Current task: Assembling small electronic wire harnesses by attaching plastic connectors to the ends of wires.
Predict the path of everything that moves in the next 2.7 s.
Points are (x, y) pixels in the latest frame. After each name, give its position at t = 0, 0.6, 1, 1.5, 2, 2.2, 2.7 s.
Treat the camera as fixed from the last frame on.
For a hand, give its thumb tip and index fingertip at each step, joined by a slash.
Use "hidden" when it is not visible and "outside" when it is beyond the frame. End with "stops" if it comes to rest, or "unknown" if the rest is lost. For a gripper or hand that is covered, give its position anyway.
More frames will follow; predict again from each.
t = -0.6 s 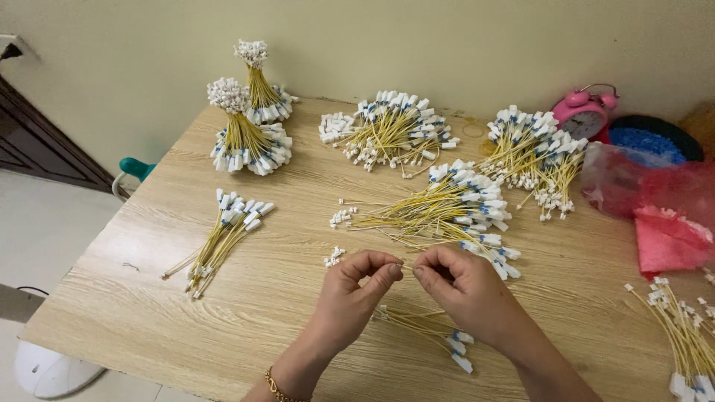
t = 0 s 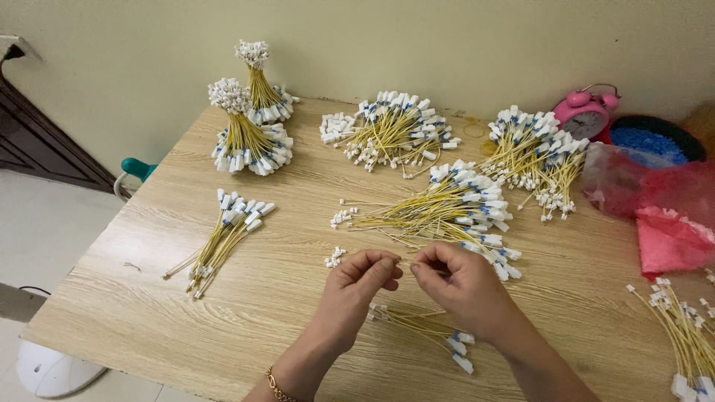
thin yellow wire: (410, 265) (409, 267) (418, 278) (417, 280) (409, 279) stops
left hand: (387, 263)/(396, 262) (390, 265)/(399, 272) (374, 270)/(380, 272) (344, 276)/(332, 269) (364, 262)/(363, 263) (375, 262)/(385, 263) (379, 263)/(387, 266)
right hand: (416, 271)/(417, 272) (414, 273)/(415, 276) (411, 283)/(416, 285) (413, 284)/(418, 290) (407, 283)/(409, 286) (407, 280)/(410, 282) (408, 279)/(415, 280)

